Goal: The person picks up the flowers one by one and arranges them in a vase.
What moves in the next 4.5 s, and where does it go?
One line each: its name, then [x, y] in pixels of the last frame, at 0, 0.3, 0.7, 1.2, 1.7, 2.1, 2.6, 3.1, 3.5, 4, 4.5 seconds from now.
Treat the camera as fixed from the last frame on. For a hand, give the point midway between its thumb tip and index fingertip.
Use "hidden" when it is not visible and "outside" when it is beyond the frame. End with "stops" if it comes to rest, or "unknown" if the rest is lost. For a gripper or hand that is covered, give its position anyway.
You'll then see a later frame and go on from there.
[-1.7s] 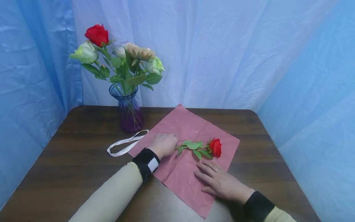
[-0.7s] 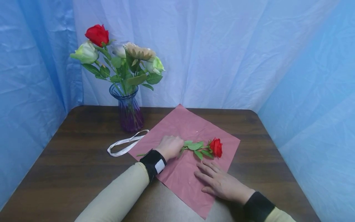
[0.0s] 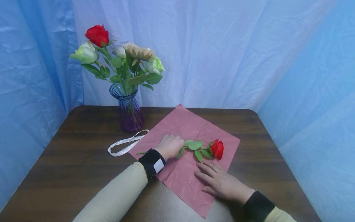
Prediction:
red rose with leafy stem: [202, 149] [206, 150] [210, 148] [209, 149] [204, 148] [195, 139] [181, 126] [160, 113] [145, 107] [101, 94] [68, 87]
left hand: [177, 148] [180, 145] [183, 140] [179, 137] [175, 133] [169, 126] [155, 116] [144, 110] [138, 109] [125, 104] [113, 98]

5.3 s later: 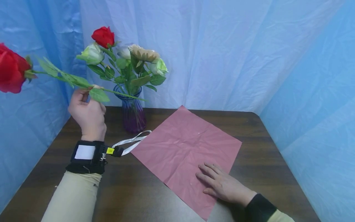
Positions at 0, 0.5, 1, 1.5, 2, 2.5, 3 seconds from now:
red rose with leafy stem: [47, 74] [36, 60] [31, 52] [41, 48] [64, 55] [85, 62] [95, 58]
left hand: [98, 85] [87, 73] [82, 69] [89, 74] [100, 81] [109, 87] [110, 88]

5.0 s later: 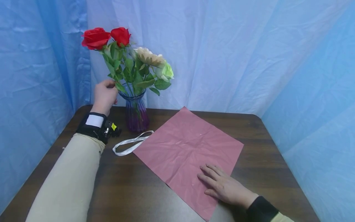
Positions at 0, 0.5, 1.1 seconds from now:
left hand: [118, 85] [112, 87] [116, 108]

